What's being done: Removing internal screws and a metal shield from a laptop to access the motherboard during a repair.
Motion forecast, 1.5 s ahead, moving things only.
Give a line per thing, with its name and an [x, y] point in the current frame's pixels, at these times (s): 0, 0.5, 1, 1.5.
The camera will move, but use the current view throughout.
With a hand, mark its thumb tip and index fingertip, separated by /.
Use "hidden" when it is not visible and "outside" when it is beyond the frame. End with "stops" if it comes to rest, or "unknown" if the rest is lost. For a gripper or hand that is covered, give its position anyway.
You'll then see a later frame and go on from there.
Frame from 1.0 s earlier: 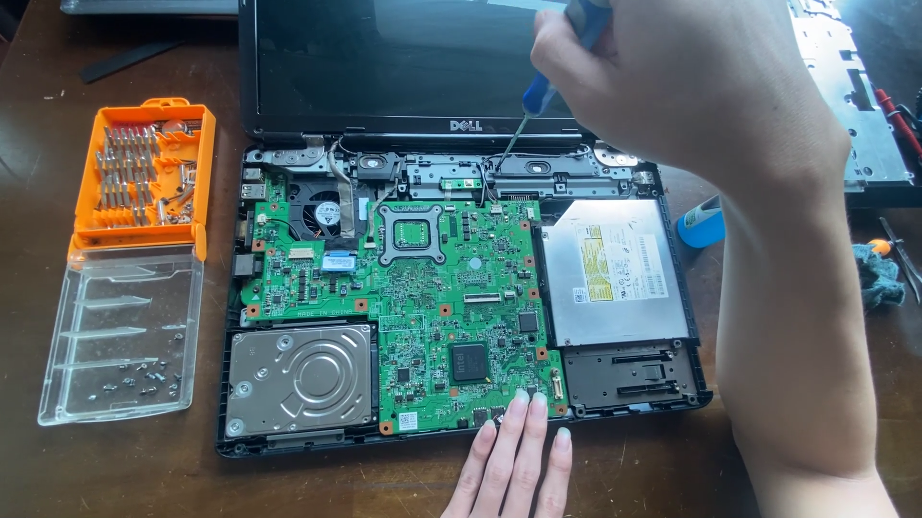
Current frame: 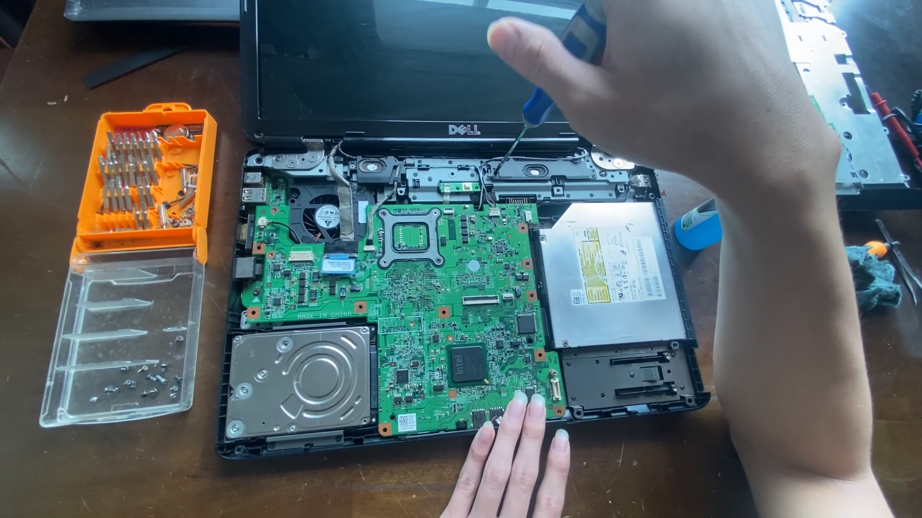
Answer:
right hand: [519, 33]/[603, 37] [529, 22]/[581, 37] [552, 35]/[579, 11] [565, 31]/[589, 15]

